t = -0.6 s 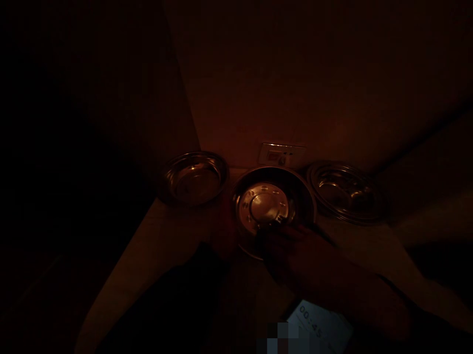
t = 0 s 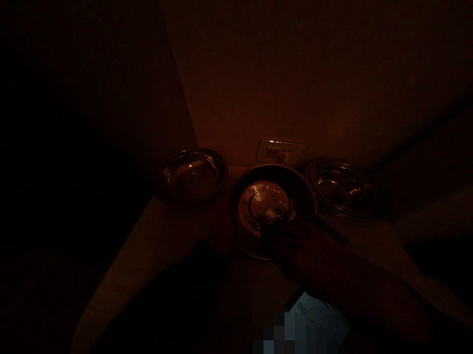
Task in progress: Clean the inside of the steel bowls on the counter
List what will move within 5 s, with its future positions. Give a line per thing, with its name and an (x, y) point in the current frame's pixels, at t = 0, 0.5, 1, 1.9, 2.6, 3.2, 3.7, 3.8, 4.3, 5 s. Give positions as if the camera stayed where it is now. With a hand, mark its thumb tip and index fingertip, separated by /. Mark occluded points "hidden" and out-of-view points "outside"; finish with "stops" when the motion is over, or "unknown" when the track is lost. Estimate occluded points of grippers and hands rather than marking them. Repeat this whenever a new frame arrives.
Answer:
dark cleaning cloth: (288, 231) (281, 232) (277, 235) (264, 239) (275, 234) (269, 234) (278, 232) (277, 231) (279, 237) (270, 235)
right hand: (281, 256)/(268, 253) (270, 259)/(251, 251) (270, 260)/(252, 256) (247, 253)/(240, 242) (266, 253)/(251, 241) (265, 253)/(247, 236) (273, 254)/(255, 244) (270, 254)/(253, 244) (271, 257)/(256, 255) (255, 258)/(238, 246)

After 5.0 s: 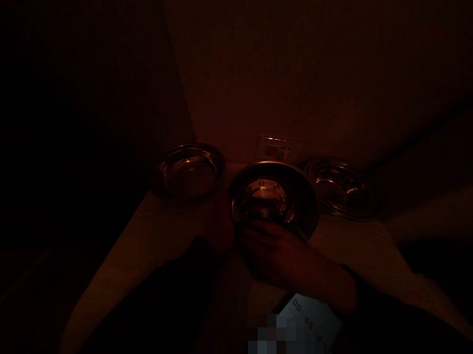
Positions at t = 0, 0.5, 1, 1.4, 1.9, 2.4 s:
dark cleaning cloth: (268, 232) (279, 232) (283, 231) (282, 231) (287, 228) (270, 225)
right hand: (252, 255)/(235, 243) (268, 256)/(257, 250) (271, 253)/(258, 247) (269, 252)/(256, 242) (270, 247)/(259, 239) (262, 246)/(249, 235)

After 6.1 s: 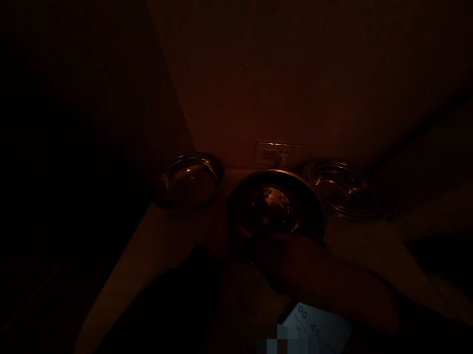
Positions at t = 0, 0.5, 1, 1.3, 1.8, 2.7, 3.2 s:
dark cleaning cloth: (279, 241) (277, 239) (285, 237) (276, 231) (282, 232) (276, 235) (286, 238)
right hand: (268, 269)/(250, 259) (266, 270)/(240, 258) (270, 275)/(251, 274) (255, 274)/(238, 264) (261, 278)/(245, 275) (258, 263)/(238, 243) (274, 260)/(257, 250)

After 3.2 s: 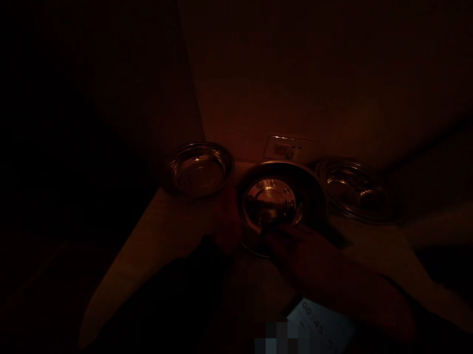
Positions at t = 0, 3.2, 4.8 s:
dark cleaning cloth: (293, 234) (286, 235) (274, 240)
left hand: (229, 185)/(245, 194) (227, 188)/(244, 187) (236, 195)/(240, 187)
right hand: (280, 255)/(263, 244) (275, 257)/(260, 254) (257, 254)/(248, 247)

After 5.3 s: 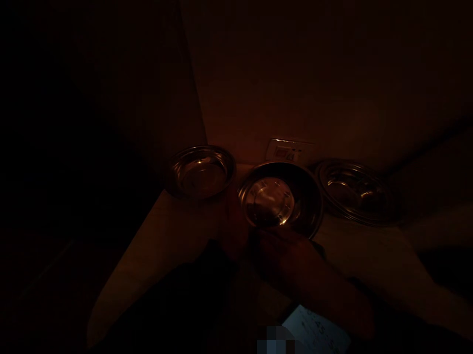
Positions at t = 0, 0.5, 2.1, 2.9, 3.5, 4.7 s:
dark cleaning cloth: (276, 240) (288, 237) (273, 233) (271, 236) (274, 235) (285, 233)
right hand: (264, 254)/(256, 248) (276, 253)/(267, 251) (262, 248)/(250, 232) (265, 250)/(251, 237) (258, 252)/(244, 236) (274, 257)/(263, 251)

